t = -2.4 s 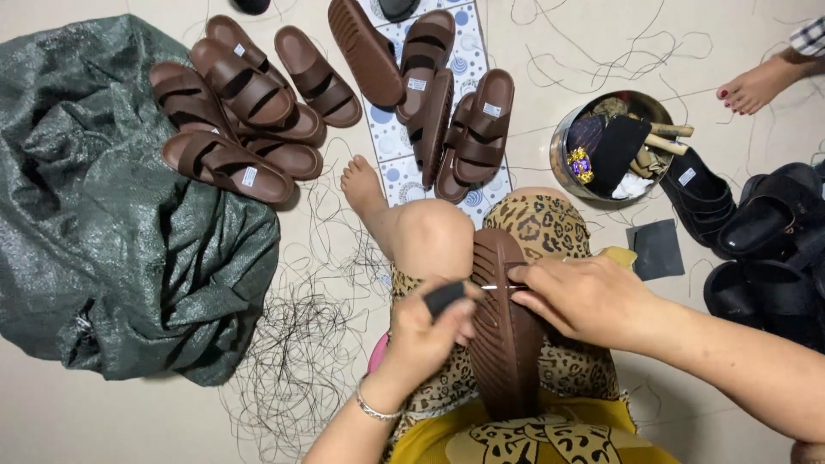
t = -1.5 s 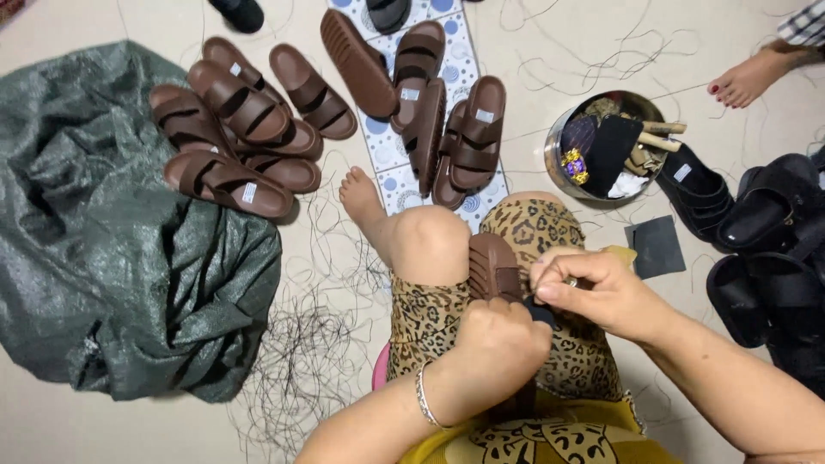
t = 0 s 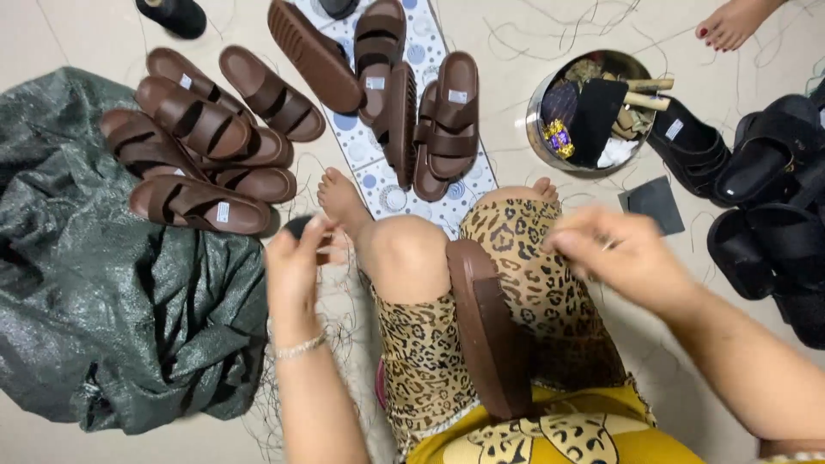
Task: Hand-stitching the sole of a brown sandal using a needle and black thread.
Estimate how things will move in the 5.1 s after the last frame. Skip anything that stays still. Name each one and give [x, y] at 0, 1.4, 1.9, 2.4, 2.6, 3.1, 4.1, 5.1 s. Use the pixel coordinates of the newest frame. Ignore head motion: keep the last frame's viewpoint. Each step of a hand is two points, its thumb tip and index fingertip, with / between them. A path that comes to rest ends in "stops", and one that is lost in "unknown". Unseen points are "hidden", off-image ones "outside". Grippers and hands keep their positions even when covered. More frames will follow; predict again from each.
stitching needle with handle: [603, 242] [502, 295] [636, 271] [552, 299] [544, 276] [565, 280] [566, 284] [533, 280]
black stitching thread: [406, 258] [458, 305] [538, 281] [502, 284] [501, 284] [435, 298] [503, 295] hidden
left hand: [315, 221]/[320, 226] [444, 343]/[447, 331] [416, 307]/[403, 324] [439, 315]/[434, 289] [444, 316]/[443, 311] [425, 309]/[393, 294] [448, 282]/[460, 277] [479, 326]/[455, 241]
right hand: [562, 246]/[555, 247] [508, 305]/[486, 272] [613, 297]/[575, 258] [558, 292]/[515, 272] [521, 289]/[528, 282] [540, 287]/[515, 294] [531, 307]/[531, 312] [537, 306]/[498, 285]

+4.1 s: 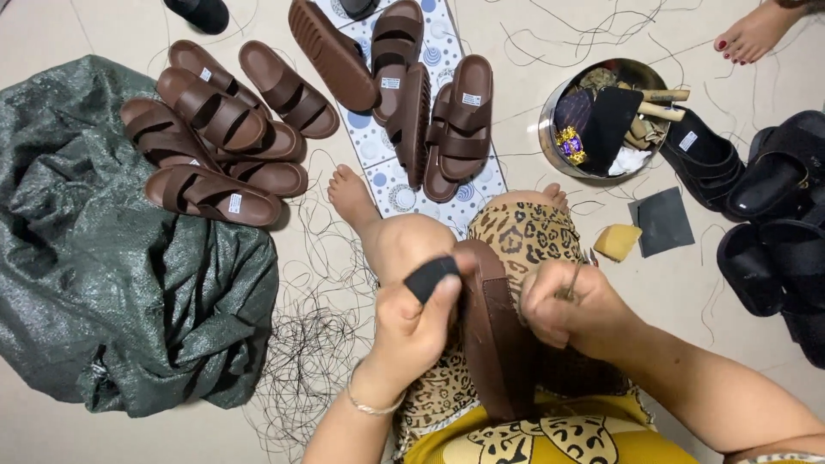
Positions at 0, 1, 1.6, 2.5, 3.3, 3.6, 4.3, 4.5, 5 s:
stitching needle with handle: [569, 289] [537, 285] [532, 289] [504, 289] [574, 308] [548, 332] [578, 294] [581, 275] [560, 281]
black stitching thread: [505, 296] hidden hidden [467, 296] [507, 301] [515, 311] [403, 288] [448, 291] [489, 304]
left hand: [451, 281]/[464, 277] [481, 327]/[461, 242] [486, 325]/[462, 246] [465, 309]/[471, 304] [457, 308]/[448, 288] [465, 311]/[448, 311] [319, 290]/[313, 270] [417, 308]/[418, 281] [475, 323]/[434, 326]
right hand: [533, 310]/[533, 315] [540, 311]/[502, 287] [568, 307]/[507, 287] [508, 299]/[498, 278] [544, 324]/[542, 333] [542, 335]/[559, 330] [550, 309]/[551, 318] [549, 295]/[549, 305] [527, 289]/[519, 300]

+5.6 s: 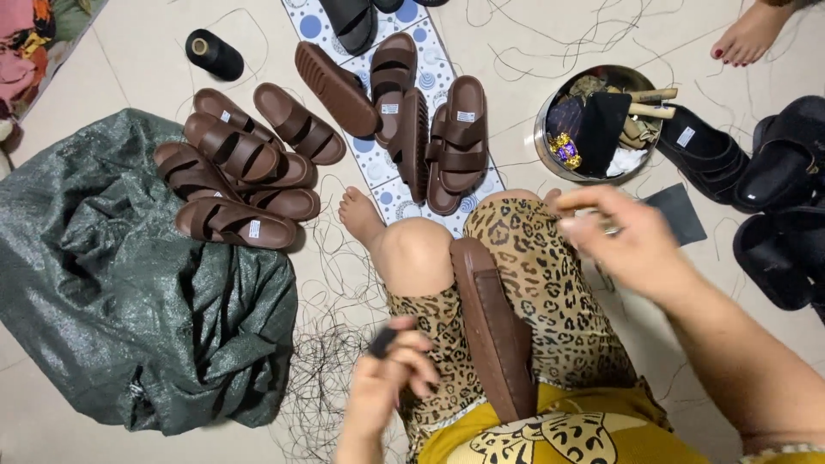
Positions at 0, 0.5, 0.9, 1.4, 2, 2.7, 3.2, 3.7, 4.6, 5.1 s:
stitching needle with handle: [607, 224] [533, 335] [525, 337] [586, 287] [536, 287] [504, 282] [515, 283] [534, 277] [511, 281] [573, 259]
black stitching thread: [441, 304] [432, 332] [425, 353] hidden hidden hidden hidden hidden [491, 289] [530, 275]
left hand: [407, 362]/[414, 334] [517, 426]/[480, 424] [503, 396]/[478, 400] [367, 334]/[339, 309] [484, 327]/[461, 257] [496, 313]/[462, 251] [486, 326]/[446, 277] [508, 316]/[474, 255] [470, 296]/[475, 285] [464, 302]/[459, 272]
right hand: [561, 232]/[552, 220] [502, 344]/[497, 324] [501, 345]/[501, 330] [585, 298]/[558, 261] [579, 302]/[506, 293] [543, 282]/[510, 269] [537, 293]/[497, 267] [560, 285]/[507, 263] [521, 295]/[501, 260] [608, 272]/[546, 243]

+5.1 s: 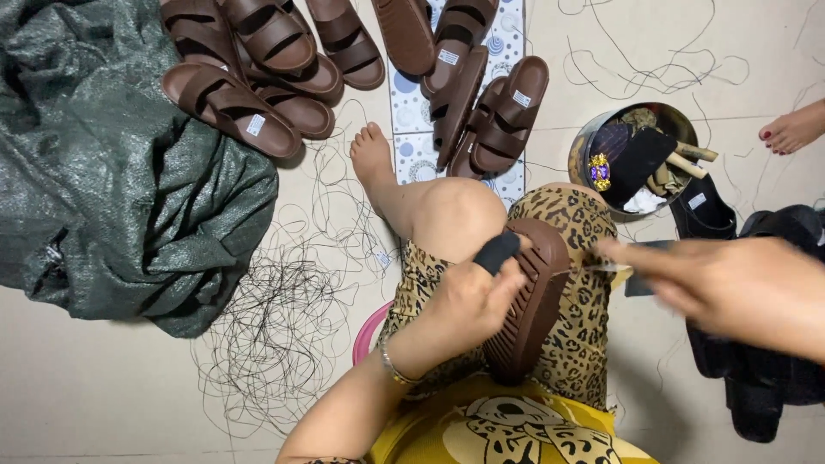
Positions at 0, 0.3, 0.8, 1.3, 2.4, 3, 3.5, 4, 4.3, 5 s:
brown sandal: [527, 299] [530, 296] [529, 292] [542, 299] [543, 296] [543, 290] [555, 273] [524, 294] [534, 295] [526, 297]
stitching needle with handle: [621, 268] [621, 270] [585, 323] [703, 301] [602, 275] [643, 264] [628, 275] [698, 217] [590, 284] [577, 275]
black stitching thread: [572, 269] [568, 266] [550, 294] [609, 283] [567, 325] [579, 279] [519, 252] [469, 229] hidden hidden
left hand: [515, 274]/[520, 241] [553, 303]/[541, 320] [571, 343]/[535, 357] [561, 337]/[543, 302] [573, 326]/[545, 325] [536, 309]/[548, 314] [510, 125]/[530, 151] [385, 153]/[371, 168] [523, 271]/[519, 200] [539, 297]/[540, 213]
right hand: [652, 291]/[598, 244] [604, 282]/[588, 272] [580, 336]/[569, 312] [654, 297]/[631, 290] [567, 288]/[553, 288] [613, 271]/[609, 273] [583, 278]/[583, 269] [654, 231]/[668, 184] [584, 309]/[560, 277] [598, 300]/[558, 272]

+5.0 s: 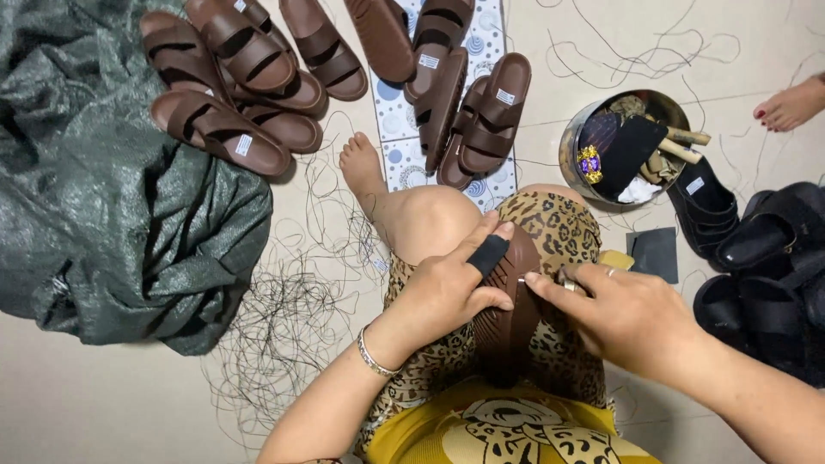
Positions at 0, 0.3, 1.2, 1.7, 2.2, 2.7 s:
stitching needle with handle: [554, 282] [528, 275] [593, 284] [600, 296] [579, 275] [567, 276]
black stitching thread: hidden hidden [534, 282] [545, 288] [551, 275] [534, 279]
left hand: [514, 308]/[509, 225] [517, 306]/[516, 221] [497, 305]/[514, 296] [470, 278]/[456, 249] [542, 271]/[531, 276] [515, 261]/[513, 245]
right hand: [577, 306]/[536, 280] [543, 289]/[540, 281] [602, 305]/[564, 277] [569, 305]/[571, 306] [566, 272]/[560, 275] [555, 272]/[557, 272]

